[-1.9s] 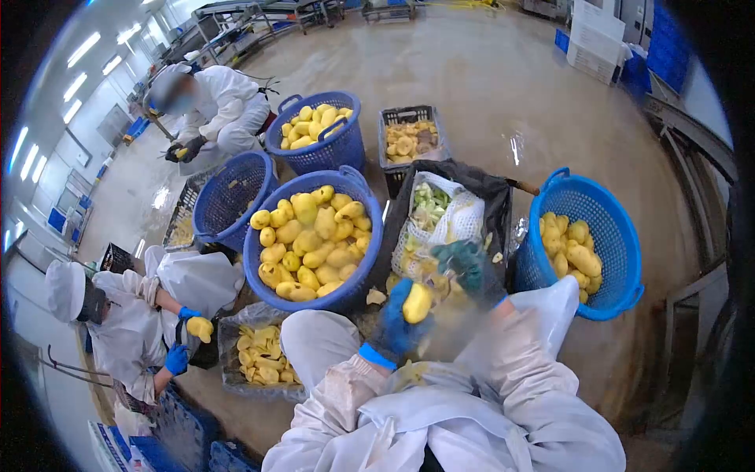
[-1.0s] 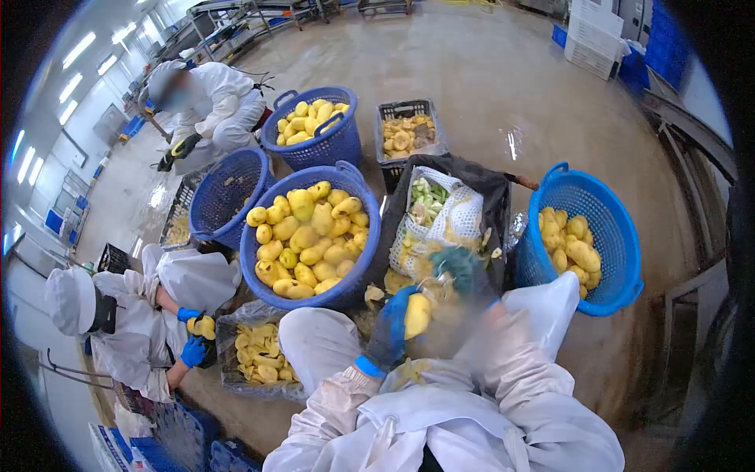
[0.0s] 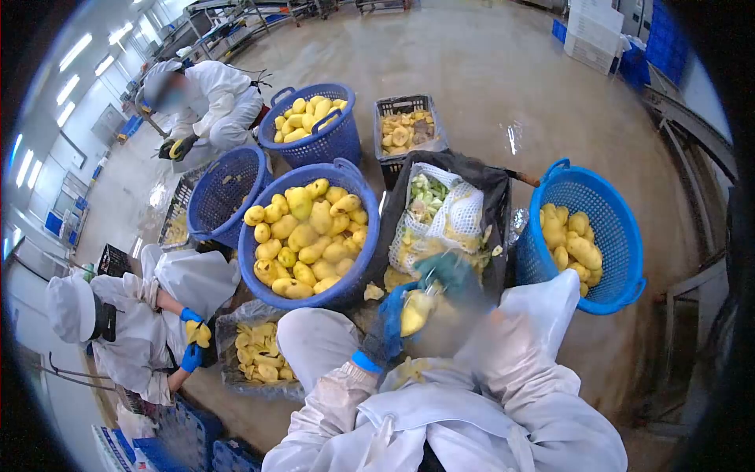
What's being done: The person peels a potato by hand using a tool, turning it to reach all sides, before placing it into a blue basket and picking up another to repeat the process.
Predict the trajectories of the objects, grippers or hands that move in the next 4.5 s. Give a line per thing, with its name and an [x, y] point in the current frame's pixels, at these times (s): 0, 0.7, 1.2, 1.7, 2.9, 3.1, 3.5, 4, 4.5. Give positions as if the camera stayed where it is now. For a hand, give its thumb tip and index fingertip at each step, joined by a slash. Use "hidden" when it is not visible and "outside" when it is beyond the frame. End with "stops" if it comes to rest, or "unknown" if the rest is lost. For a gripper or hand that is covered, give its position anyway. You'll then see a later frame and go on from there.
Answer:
metal peeler: [425, 296] [459, 269] [444, 275] [443, 276] [459, 279] [423, 307] [437, 300] [464, 271] [421, 305]
left hand: [426, 324]/[418, 290] [421, 324]/[400, 283] [423, 321]/[398, 280] [419, 315]/[410, 283] [423, 322]/[413, 293] [430, 321]/[420, 293] [427, 332]/[419, 304] [431, 332]/[421, 303] [413, 299]/[421, 289]
right hand: [443, 257]/[435, 261] [452, 244]/[443, 250] [449, 245]/[438, 251] [455, 246]/[445, 248] [459, 259]/[446, 260] [442, 272]/[429, 276] [459, 266]/[446, 269] [462, 255]/[449, 259] [448, 269]/[435, 276]

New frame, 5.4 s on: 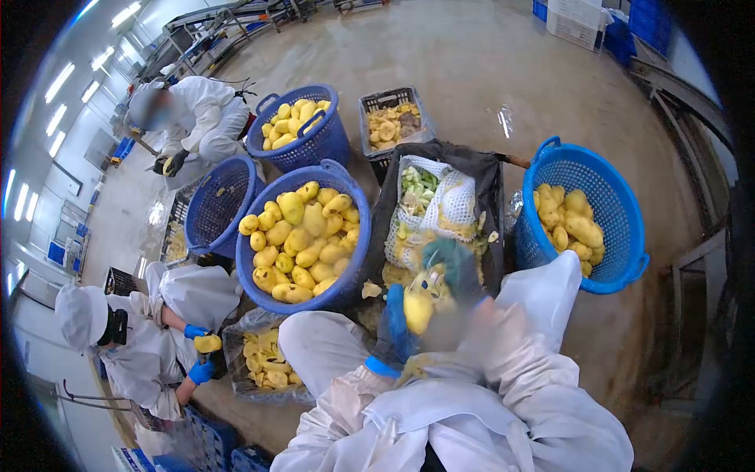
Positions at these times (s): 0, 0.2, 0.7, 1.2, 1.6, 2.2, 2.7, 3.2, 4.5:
yellow potato: [418, 307] [417, 307] [403, 299] [402, 305] [413, 300] [406, 299] [406, 300] [405, 303] [412, 308]
metal peeler: [433, 281] [426, 289] [420, 292] [445, 277] [425, 284] [455, 265] [435, 276] [429, 273] [418, 293]
left hand: [426, 314]/[405, 287] [429, 316]/[408, 288] [393, 289]/[403, 282] [415, 306]/[404, 289] [425, 304]/[406, 282] [419, 304]/[401, 283] [419, 297]/[403, 278] [417, 305]/[403, 281] [409, 299]/[422, 287]
right hand: [447, 242]/[433, 245] [454, 240]/[439, 245] [444, 257]/[428, 265] [453, 249]/[440, 256] [443, 254]/[430, 261] [460, 239]/[447, 245] [459, 238]/[439, 247] [445, 239]/[428, 251] [438, 252]/[426, 260]

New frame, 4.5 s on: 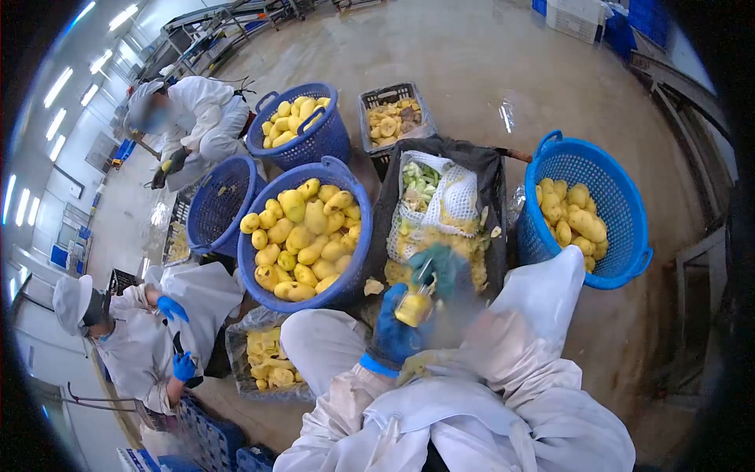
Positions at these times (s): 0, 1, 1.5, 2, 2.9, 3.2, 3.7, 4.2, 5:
metal peeler: [420, 290] [436, 283] [442, 282] [428, 287] [435, 285] [474, 256] [432, 282] [420, 295] [420, 289]
left hand: [411, 296]/[424, 283] [426, 327]/[417, 287] [434, 328]/[404, 277] [439, 338]/[408, 282] [435, 327]/[400, 281] [432, 331]/[400, 285] [423, 329]/[404, 288] [419, 332]/[398, 289] [385, 306]/[411, 294]
right hand: [440, 248]/[428, 257] [451, 245]/[439, 247] [460, 234]/[444, 243] [437, 245]/[430, 253] [451, 246]/[439, 249] [478, 228]/[467, 236] [448, 244]/[438, 253] stops

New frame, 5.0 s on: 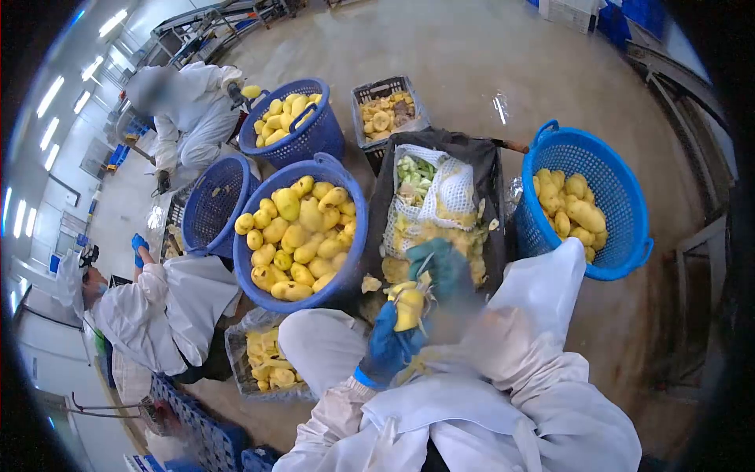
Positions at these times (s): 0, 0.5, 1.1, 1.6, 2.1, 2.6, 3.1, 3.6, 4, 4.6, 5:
yellow potato: [408, 308] [400, 285] [259, 125] hidden hidden hidden hidden hidden hidden hidden hidden
yellow potato: [328, 249] [328, 249] [328, 249] [321, 254] [307, 253] [366, 254] [390, 303] [393, 312] [406, 310] [394, 317] [401, 304]
metal peeler: [418, 286] [460, 233] [462, 227] [453, 241] [454, 239] [435, 239] [410, 271] [401, 299] [418, 284] [469, 233] [420, 280]
left hand: [382, 304]/[408, 290] [411, 294]/[395, 269] [265, 144]/[267, 136] [338, 250]/[330, 234] [324, 235]/[326, 234] [341, 248]/[372, 233] [403, 307]/[393, 279] [416, 324]/[394, 290] [388, 301]/[409, 288] [418, 334]/[395, 296] [411, 320]/[408, 290]
right hand: [447, 238]/[429, 248] [459, 200]/[446, 215] [467, 181]/[461, 195] [453, 195]/[449, 210] [458, 190]/[452, 206] [432, 231]/[422, 218] [412, 233]/[404, 241] [406, 261]/[396, 265] [430, 245]/[422, 248] [466, 211]/[454, 217] [417, 255]/[410, 258]

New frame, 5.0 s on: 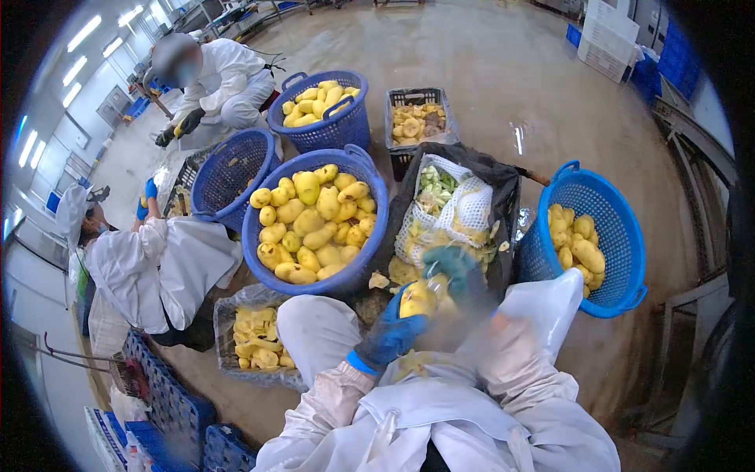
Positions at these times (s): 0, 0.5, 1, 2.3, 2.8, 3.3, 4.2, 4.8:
yellow potato: [416, 302] [436, 303] [416, 304] [418, 316] [419, 318] [412, 307] [415, 311] [412, 301]
metal peeler: [438, 283] [452, 280] [447, 284] [472, 255] [446, 269] [458, 276] [423, 304] [437, 297]
left hand: [423, 319]/[422, 290] [434, 319]/[428, 289] [393, 288]/[424, 281] [404, 298]/[428, 294] [427, 333]/[417, 301] [430, 325]/[414, 290] [429, 327]/[413, 294] [392, 282]/[417, 281]
right hand: [440, 259]/[431, 260] [446, 251]/[441, 251] [458, 255]/[448, 249] [471, 238]/[463, 236] [449, 255]/[439, 250] [461, 260]/[450, 256] [429, 276]/[419, 275] [449, 271]/[440, 266]

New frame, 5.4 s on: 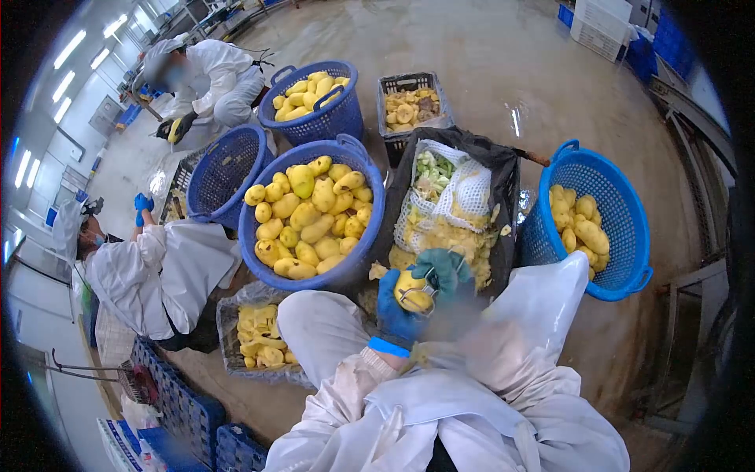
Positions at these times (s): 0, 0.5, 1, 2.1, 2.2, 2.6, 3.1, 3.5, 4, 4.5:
metal peeler: [419, 289] [469, 260] [460, 257] [429, 264] [420, 268] [441, 263] [450, 254] [447, 272] [443, 255] [424, 285]
left hand: [398, 276]/[415, 268] [378, 268]/[395, 258] [385, 263]/[399, 255] [392, 269]/[403, 256] [400, 273]/[402, 256] [388, 267]/[396, 257] [390, 270]/[397, 259] [402, 276]/[413, 267] [432, 310]/[420, 283] [416, 292]/[413, 274]
right hand: [444, 255]/[432, 256] [474, 240]/[462, 239] [466, 232]/[454, 234] [447, 227]/[434, 234] [441, 229]/[432, 238] [457, 234]/[442, 240] [468, 228]/[450, 233] [456, 239]/[441, 241] [455, 232]/[445, 234] [448, 246]/[434, 249]

